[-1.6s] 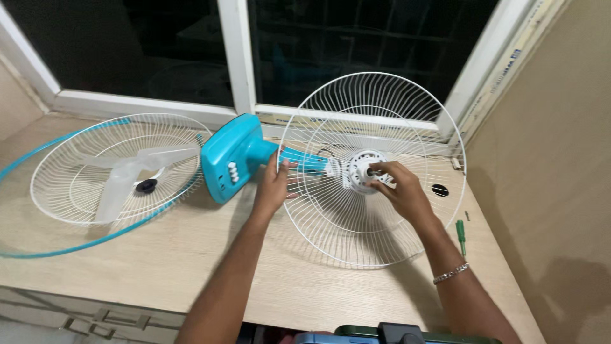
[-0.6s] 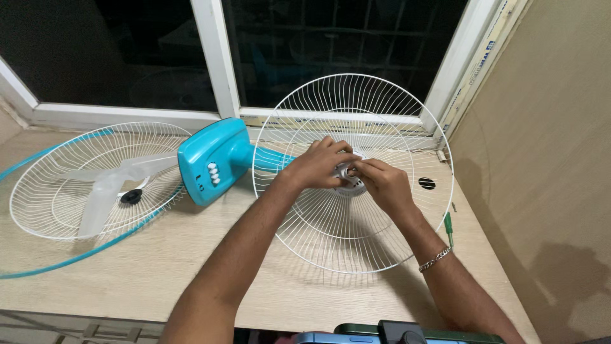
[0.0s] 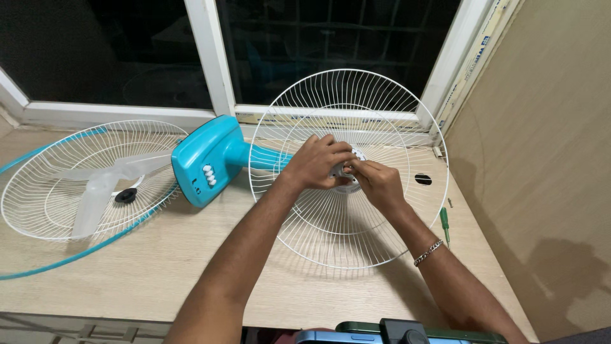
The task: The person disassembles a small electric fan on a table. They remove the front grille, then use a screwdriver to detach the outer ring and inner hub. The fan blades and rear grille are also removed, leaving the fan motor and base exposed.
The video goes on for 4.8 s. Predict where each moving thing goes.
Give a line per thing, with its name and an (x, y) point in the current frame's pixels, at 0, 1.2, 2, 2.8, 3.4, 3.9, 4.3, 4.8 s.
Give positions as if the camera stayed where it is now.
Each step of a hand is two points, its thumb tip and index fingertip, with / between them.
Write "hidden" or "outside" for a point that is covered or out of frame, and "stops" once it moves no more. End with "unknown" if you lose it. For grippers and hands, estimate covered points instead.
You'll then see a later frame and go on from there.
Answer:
left hand: (349, 189)/(352, 159) (345, 189)/(354, 161) (342, 190)/(353, 154) (336, 176)/(351, 153) (346, 186)/(347, 157) (349, 181)/(346, 155) (351, 184)/(347, 158) (333, 176)/(348, 153)

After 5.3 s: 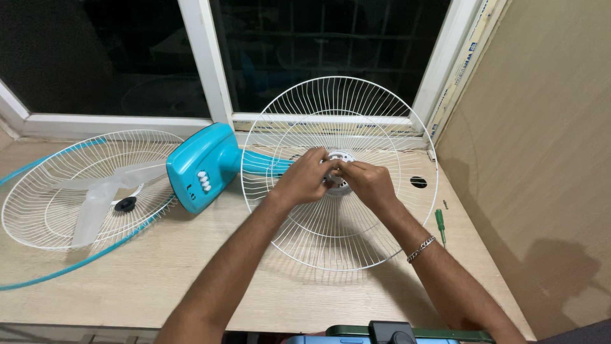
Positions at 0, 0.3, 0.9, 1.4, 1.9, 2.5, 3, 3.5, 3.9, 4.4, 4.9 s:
left hand: (332, 186)/(336, 166) (345, 188)/(330, 165) (331, 189)/(341, 164) (338, 186)/(334, 162) (332, 186)/(347, 158) (345, 187)/(338, 156) (338, 190)/(346, 156) (345, 195)/(343, 166) (351, 182)/(342, 155) (332, 186)/(331, 172) (346, 184)/(351, 156)

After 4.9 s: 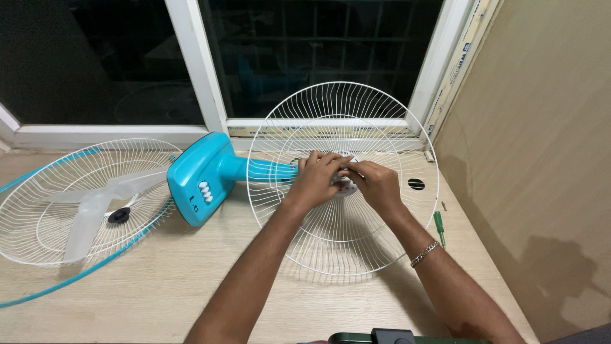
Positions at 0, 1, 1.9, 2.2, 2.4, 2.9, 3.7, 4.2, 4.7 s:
left hand: (346, 189)/(350, 161) (344, 196)/(338, 155) (347, 196)/(341, 153) (346, 195)/(341, 163) (346, 194)/(349, 152) (347, 196)/(346, 146) (345, 196)/(346, 148) (344, 193)/(343, 150) (345, 191)/(338, 149)

